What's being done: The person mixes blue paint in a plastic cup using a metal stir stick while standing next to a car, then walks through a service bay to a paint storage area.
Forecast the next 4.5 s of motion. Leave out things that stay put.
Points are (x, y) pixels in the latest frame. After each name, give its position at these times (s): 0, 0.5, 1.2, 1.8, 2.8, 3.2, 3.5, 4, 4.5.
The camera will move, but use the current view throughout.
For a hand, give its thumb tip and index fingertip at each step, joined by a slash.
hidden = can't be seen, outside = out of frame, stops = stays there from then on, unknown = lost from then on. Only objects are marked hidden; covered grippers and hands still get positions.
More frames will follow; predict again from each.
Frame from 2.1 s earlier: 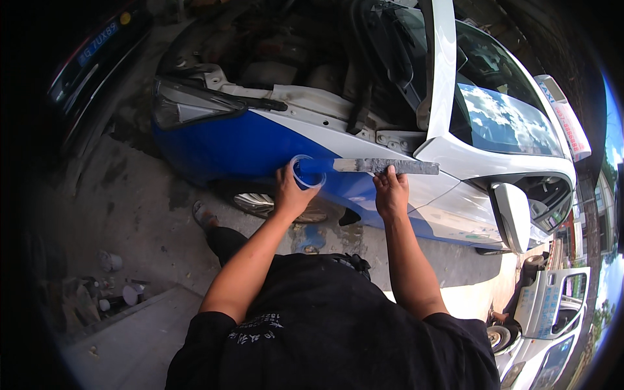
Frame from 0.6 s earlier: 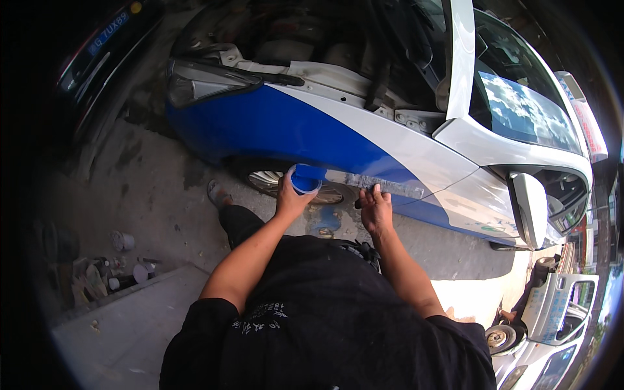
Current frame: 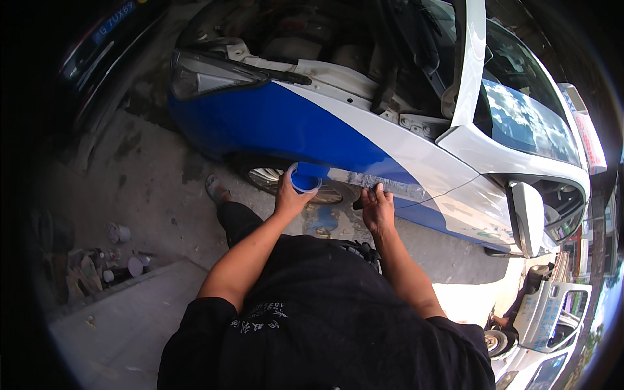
clear plastic cup of blue paint: (305, 177) (304, 182) (264, 192) (257, 185) (263, 177) (268, 183) (271, 178) (273, 175) (302, 191)
paint-crusted metal stir stick: (363, 180) (374, 167) (253, 124) (232, 119) (246, 101) (242, 105) (256, 97) (263, 106) (336, 136)
left hand: (315, 190)/(297, 165) (316, 195)/(300, 169) (279, 198)/(254, 180) (273, 192)/(245, 174) (279, 187)/(253, 161) (286, 193)/(260, 166) (286, 190)/(263, 160) (287, 190)/(272, 160) (306, 209)/(307, 176)
right hand: (381, 184)/(379, 183) (366, 171)/(366, 169) (321, 185)/(317, 159) (341, 184)/(335, 159) (277, 142)/(274, 113) (351, 178)/(351, 155) (315, 164)/(319, 136) (297, 156)/(316, 125) (353, 181)/(366, 166)

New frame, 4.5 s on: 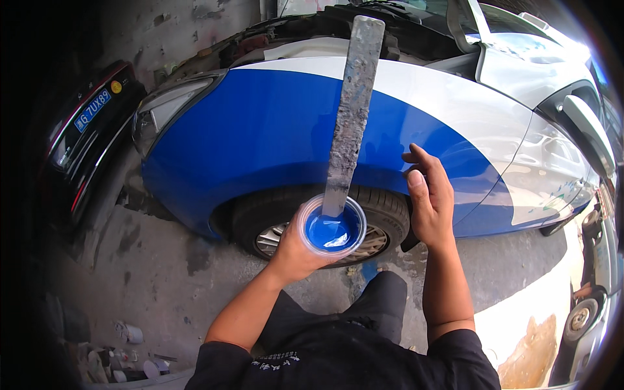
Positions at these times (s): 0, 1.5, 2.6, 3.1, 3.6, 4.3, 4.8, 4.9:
clear plastic cup of blue paint: (331, 226) (318, 205) (318, 217) (318, 214) (280, 237) (235, 226) stops
paint-crusted metal stir stick: (351, 119) (399, 181) (388, 197) (393, 194) (315, 199) (268, 192) (270, 187) (270, 186)
left hand: (346, 254)/(331, 200) (334, 222)/(308, 186) (333, 229)/(306, 200) (331, 226)/(304, 199) (296, 243)/(270, 224) (252, 229)/(219, 220) stops
right hand: (406, 169)/(413, 145) (452, 181)/(447, 176) (431, 199)/(426, 196) (433, 193)/(427, 185) (312, 205)/(316, 203) (285, 178)/(283, 167) (290, 174)/(287, 161) (291, 174)/(288, 161)

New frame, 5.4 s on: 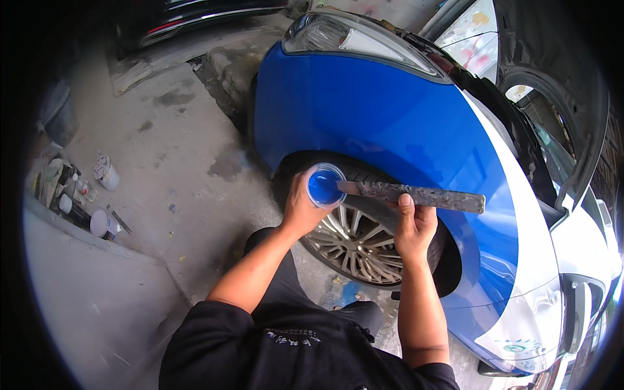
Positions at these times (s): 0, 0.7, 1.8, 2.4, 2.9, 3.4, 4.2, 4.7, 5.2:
clear plastic cup of blue paint: (325, 186) (332, 185) (307, 160) (321, 154) (439, 204) (435, 212) (420, 222) (413, 205) (296, 66)
paint-crusted metal stir stick: (409, 195) (432, 162) (391, 151) (428, 151) (515, 207) (505, 237) (474, 252) (511, 210) outside
left hand: (336, 200)/(320, 169) (349, 203)/(322, 164) (320, 172)/(293, 145) (339, 170)/(314, 135) (450, 227)/(445, 182) (441, 234)/(434, 186) (427, 243)/(417, 198) (426, 230)/(412, 182) (315, 77)/(301, 53)
right hand: (404, 196)/(402, 192) (430, 162)/(422, 172) (414, 153)/(412, 154) (434, 152)/(428, 155) (515, 204)/(508, 214) (527, 243)/(519, 241) (499, 261)/(490, 263) (515, 210)/(504, 211) outside

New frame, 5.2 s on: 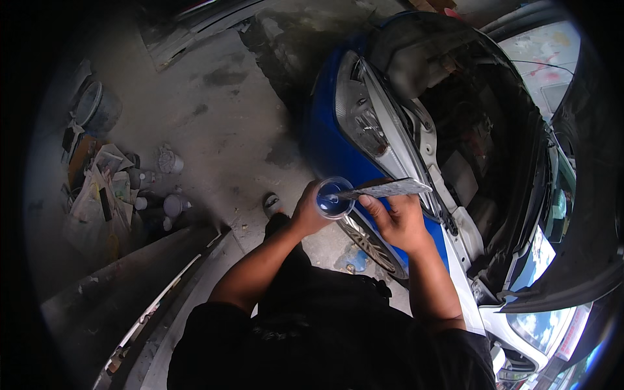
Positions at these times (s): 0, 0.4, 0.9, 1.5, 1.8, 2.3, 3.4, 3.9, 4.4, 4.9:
clear plastic cup of blue paint: (334, 198) (280, 130) (217, 114) (132, 108) (107, 131) (110, 128) (167, 145) (121, 130) (84, 101) (79, 90)
paint-crusted metal stir stick: (384, 190) (330, 58) (160, 47) (106, 113) (88, 179) (105, 195) (177, 175) (138, 197) (58, 173) (43, 152)
paint can with grey pouring lid and handle: (170, 160) (170, 160) (170, 160) (170, 160) (170, 160) (170, 160) (167, 150) (114, 76) hidden hidden
left hand: (345, 209)/(339, 184) (296, 141)/(271, 110) (231, 118)/(208, 103) (142, 106)/(122, 107) (116, 123)/(98, 140) (110, 110)/(110, 147) (160, 139)/(171, 165) (121, 113)/(118, 152) (94, 86)/(78, 116) (90, 77)/(72, 108)
right hand: (363, 199)/(368, 198) (305, 79)/(310, 74) (156, 67)/(166, 55) (74, 89)/(72, 88) (125, 90)/(129, 88) (157, 87)/(160, 83) (172, 136)/(172, 135) (120, 67)/(120, 65) unknown

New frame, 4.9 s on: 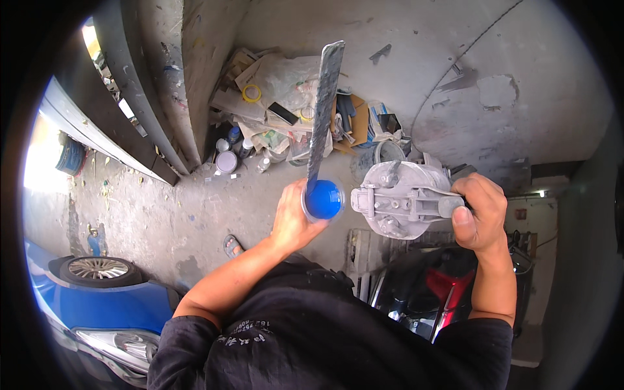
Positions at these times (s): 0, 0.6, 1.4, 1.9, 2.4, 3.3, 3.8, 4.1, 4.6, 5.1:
clear plastic cup of blue paint: (323, 200) (322, 201) (327, 206) (307, 210) (240, 228) (266, 203) (299, 194) (285, 183) (298, 176) (302, 174)
paint-crusted metal stir stick: (324, 117) (328, 115) (332, 122) (275, 146) (186, 244) (186, 209) (294, 118) (357, 164) (406, 127) (413, 140)
paint can with grey pouring lid and handle: (402, 200) (386, 200) (399, 215) (387, 189) (287, 193) (268, 166) hidden hidden hidden hidden
left hand: (324, 218)/(312, 182) (325, 219)/(310, 182) (328, 224)/(316, 188) (308, 227)/(296, 197) (255, 229)/(225, 215) (282, 208)/(249, 186) (308, 209)/(292, 173) (296, 203)/(279, 165) (309, 195)/(288, 155) (317, 194)/(292, 152)
right hand: (451, 210)/(457, 191) (435, 214)/(451, 189) (424, 232)/(450, 199) (416, 186)/(417, 191) (290, 204)/(290, 208) (293, 192)/(293, 192) (309, 155)/(308, 136) (332, 181)/(339, 173) (363, 155)/(367, 147) (382, 156)/(385, 154)

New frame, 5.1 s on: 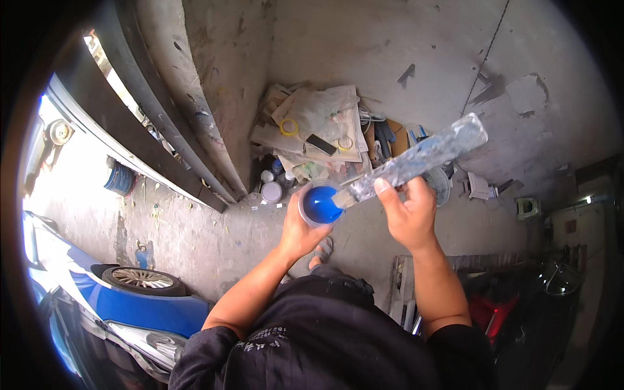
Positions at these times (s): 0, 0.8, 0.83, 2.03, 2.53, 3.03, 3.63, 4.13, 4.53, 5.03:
clear plastic cup of blue paint: (321, 204) (326, 199) (325, 201) (333, 208) (332, 216) (324, 203) (325, 202) (326, 211) (332, 212) (324, 214)
paint-crusted metal stir stick: (409, 163) (389, 182) (401, 175) (387, 191) (424, 160) (404, 179) (372, 171) (416, 161) (387, 165) (416, 182)
left hand: (336, 222)/(310, 184) (337, 218)/(315, 180) (337, 218)/(315, 180) (338, 232)/(331, 191) (335, 241)/(337, 198) (332, 225)/(322, 184) (335, 225)/(322, 184) (336, 233)/(327, 190) (335, 236)/(331, 193) (331, 238)/(327, 193)
right hand: (379, 183)/(382, 180) (362, 190)/(369, 179) (368, 185)/(375, 176) (358, 205)/(361, 194) (380, 194)/(384, 186) (371, 190)/(375, 181) (352, 194)/(355, 184) (375, 192)/(379, 186) (356, 207)/(356, 195) (369, 210)/(374, 199)

